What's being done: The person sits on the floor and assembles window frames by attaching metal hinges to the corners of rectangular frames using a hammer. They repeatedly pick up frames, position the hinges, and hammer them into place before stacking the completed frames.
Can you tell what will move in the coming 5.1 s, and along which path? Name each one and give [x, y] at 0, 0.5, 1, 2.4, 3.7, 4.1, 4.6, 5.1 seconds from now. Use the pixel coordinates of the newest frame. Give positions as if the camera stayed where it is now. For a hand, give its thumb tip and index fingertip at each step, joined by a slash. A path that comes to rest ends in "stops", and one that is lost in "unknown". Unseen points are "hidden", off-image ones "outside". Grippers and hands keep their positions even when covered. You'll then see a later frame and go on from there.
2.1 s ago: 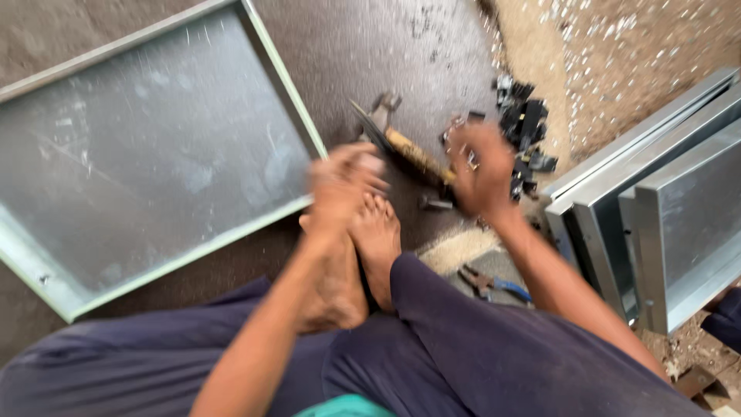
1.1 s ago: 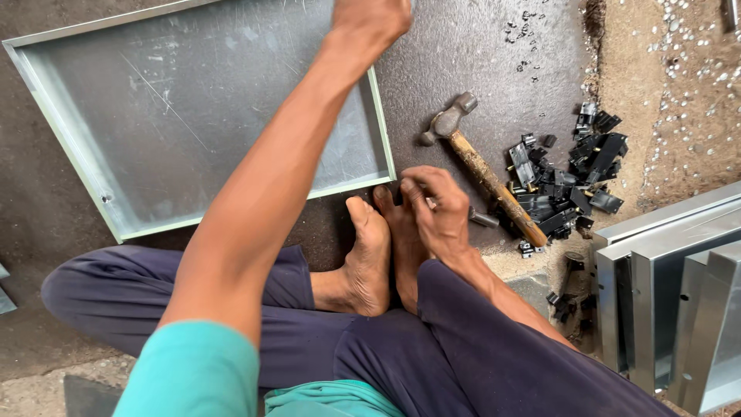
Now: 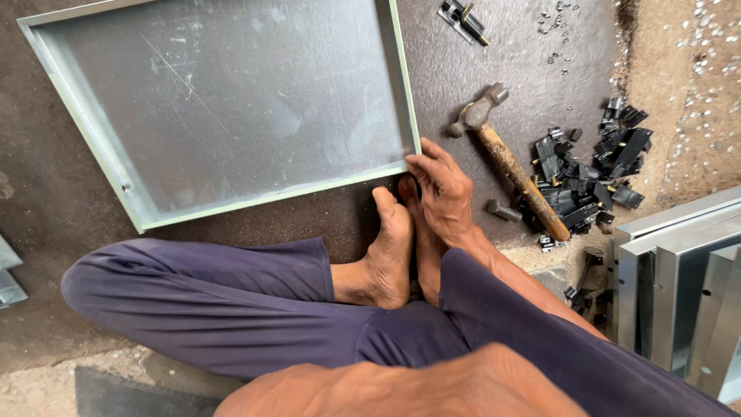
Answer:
rectangular metal frame panel: [232, 98] [232, 98] [232, 98] [235, 106] [248, 104] stops
wooden-handled ball-peen hammer: [507, 164] [507, 164] [509, 158] [503, 159] [457, 121] [441, 115] [533, 142] [549, 127]
black hinge with brass pin: [463, 21] [463, 21] [480, 12] [390, 92] [400, 93] [398, 89] [409, 97] [405, 93]
left hand: [543, 265]/[565, 245] [455, 35]/[479, 10] [444, 39]/[445, 32] [386, 109]/[378, 95] [398, 100]/[387, 100] [398, 97]/[388, 97] [397, 110]/[392, 102] [404, 91]/[398, 67]
right hand: [413, 166]/[413, 153] [404, 158]/[400, 145] [476, 140]/[478, 129] [408, 105]/[417, 102] [475, 168]/[480, 188] [471, 159]/[478, 182] [557, 174]/[568, 185] unknown

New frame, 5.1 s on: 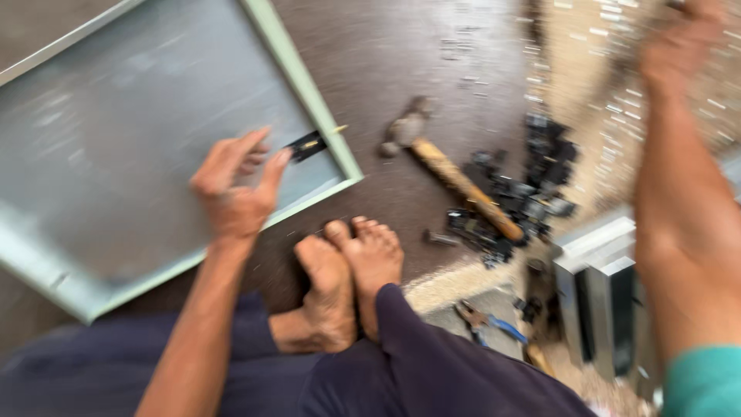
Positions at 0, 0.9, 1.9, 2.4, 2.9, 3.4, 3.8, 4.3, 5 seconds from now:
wooden-handled ball-peen hammer: [452, 176] [422, 184] [408, 181] [423, 196] [482, 186] [441, 199] [410, 217] [597, 299] [405, 205]
thin steel punch: hidden [318, 121] [314, 115] [312, 111] [449, 167] stops
short thick steel punch: [441, 239] [441, 239] [441, 239] [441, 239] [441, 239] [293, 138] [298, 129] [313, 129] [287, 113]
left hand: [286, 155]/[271, 132] [311, 164]/[312, 149] [292, 139]/[292, 124] [287, 143]/[292, 132] [404, 217]/[405, 192] [307, 156]/[292, 133] [301, 136]/[301, 117] [308, 129]/[315, 113] [297, 100]/[303, 89]

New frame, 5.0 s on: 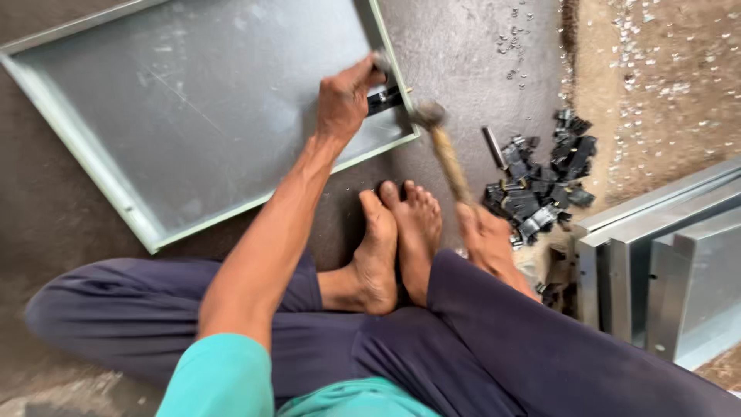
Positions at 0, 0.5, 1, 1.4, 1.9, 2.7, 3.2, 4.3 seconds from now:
rectangular metal frame panel: [214, 107] [214, 107] [214, 107] [107, 147] [230, 147] [228, 140] [232, 142] [218, 122]
wooden-handled ball-peen hammer: [452, 168] [490, 205] [490, 205] [490, 205] [471, 199] [398, 142] [415, 135] [572, 162]
short thick steel punch: [380, 63] [430, 174] stops
left hand: [378, 61]/[384, 54] [368, 125]/[364, 102] [360, 172]/[350, 161] [343, 117]/[322, 102] [341, 154]/[329, 143] [342, 147]/[334, 140] [343, 146]/[336, 139] [348, 69]/[335, 54]
right hand: [465, 202]/[467, 218] [508, 127]/[514, 121] [532, 89]/[530, 93] [371, 100]/[371, 84] [479, 236]/[499, 226] [424, 193]/[426, 204] [429, 195]/[434, 213] [478, 194]/[470, 193]

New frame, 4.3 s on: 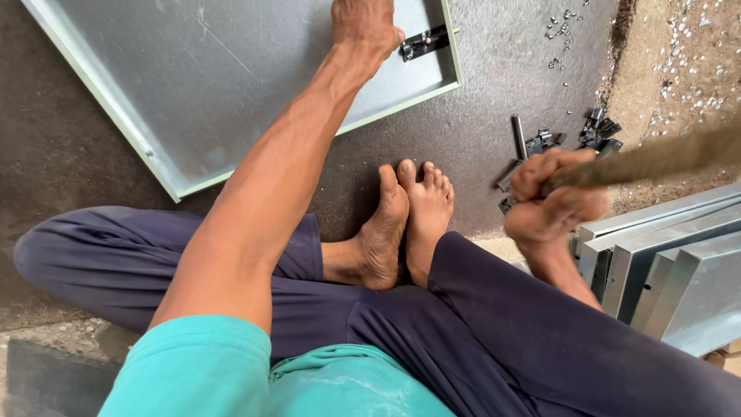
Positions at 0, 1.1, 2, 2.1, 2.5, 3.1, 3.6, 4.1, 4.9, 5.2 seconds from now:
rectangular metal frame panel: [249, 67] [247, 44] [278, 82] [278, 82] [243, 43] [273, 35] stops
wooden-handled ball-peen hammer: [654, 160] [499, 179] [517, 231] [517, 231] [488, 161] [549, 72] [590, 14] [551, 50] [489, 185] [489, 185]
black hinge with brass pin: [424, 43] [431, 35] outside stops
black hinge with brass pin: hidden hidden hidden hidden hidden hidden hidden hidden [619, 162] [534, 128]
left hand: [399, 31]/[388, 12] [424, 42]/[387, 6] [355, 214]/[351, 200] [343, 166]/[330, 150] [322, 134]/[303, 128] [333, 6]/outside [331, 17]/outside [324, 18]/outside [456, 146]/[436, 137] [535, 165]/[520, 151]
right hand: [531, 182]/[516, 181] [512, 222]/[525, 219] [399, 168]/[395, 134] [433, 180]/[450, 146] [478, 182]/[499, 165] [555, 83]/[517, 68] [590, 33]/[574, 42] [556, 53]/[528, 57] [604, 166]/[626, 159] [549, 195]/[544, 180]

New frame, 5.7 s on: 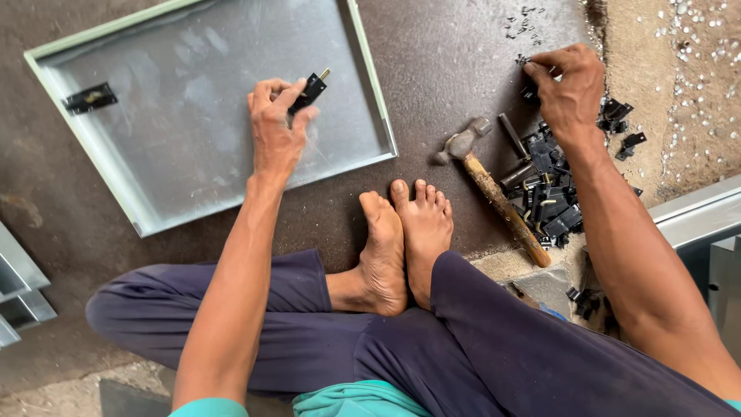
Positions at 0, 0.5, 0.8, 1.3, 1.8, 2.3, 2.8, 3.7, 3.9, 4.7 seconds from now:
rectangular metal frame panel: [220, 110] [220, 110] [220, 110] [220, 110] [228, 83] stops
wooden-handled ball-peen hammer: [494, 195] [494, 195] [494, 195] [494, 195] [494, 195] [482, 175] [437, 65] [538, 38] [631, 29] [546, 48]
black hinge with brass pin: [308, 93] [318, 118] [333, 31] outside outside outside outside outside stops
black hinge with brass pin: [546, 76] [527, 58] [516, 47] stops
thin steel punch: [513, 137] [513, 137] [513, 137] [513, 137] [513, 137] [513, 137] [513, 137] [513, 137] [494, 115] outside
left hand: [320, 112]/[307, 78] [311, 124]/[310, 114] [327, 44]/[327, 35] [337, 29]/[327, 11] [341, 21]/[330, 8] [344, 23]/[332, 19] [354, 14]/[342, 16] [377, 43]/[383, 29] [486, 108]/[498, 107] outside
right hand: [531, 66]/[538, 60] [517, 64]/[522, 61] [444, 32]/[442, 27] [376, 8]/[381, 5] [362, 22]/[375, 19] [476, 187]/[495, 172] [441, 112]/[447, 130] [519, 91]/[510, 126] [568, 106]/[545, 139] [532, 120]/[515, 142]

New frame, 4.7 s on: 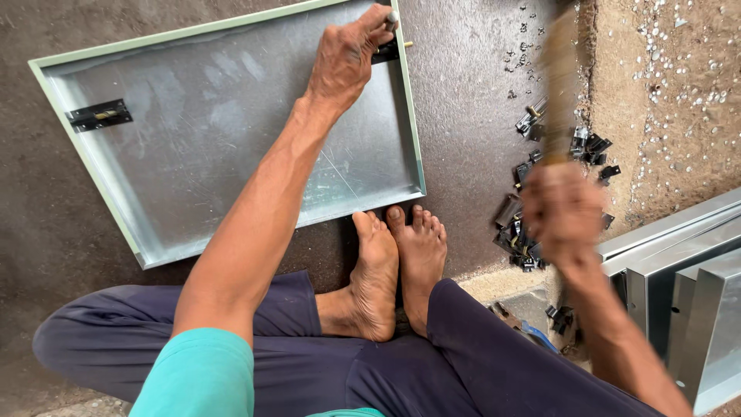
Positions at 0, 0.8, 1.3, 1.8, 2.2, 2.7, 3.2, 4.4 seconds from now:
wooden-handled ball-peen hammer: [558, 98] [531, 110] [576, 128] [511, 124] [616, 95] [692, 76] [521, 189] [515, 214]
thin steel punch: [393, 20] [394, 36] [557, 137] stops
short thick steel punch: [506, 211] hidden hidden hidden [390, 18] [396, 9] hidden [494, 134]
left hand: [387, 28]/[394, 8] [395, 30]/[397, 26] [499, 209]/[496, 202] [381, 17]/[383, 16] [381, 26]/[389, 10] [380, 17]/outside [401, 45]/[394, 7] [348, 205]/[328, 196]
right hand: [552, 177]/[530, 193] [536, 167]/[528, 196] [575, 185]/[558, 212] [520, 186]/[512, 209] [586, 169]/[548, 175] [560, 159]/[527, 171] [527, 230]/[535, 245] [481, 201]/[483, 190]

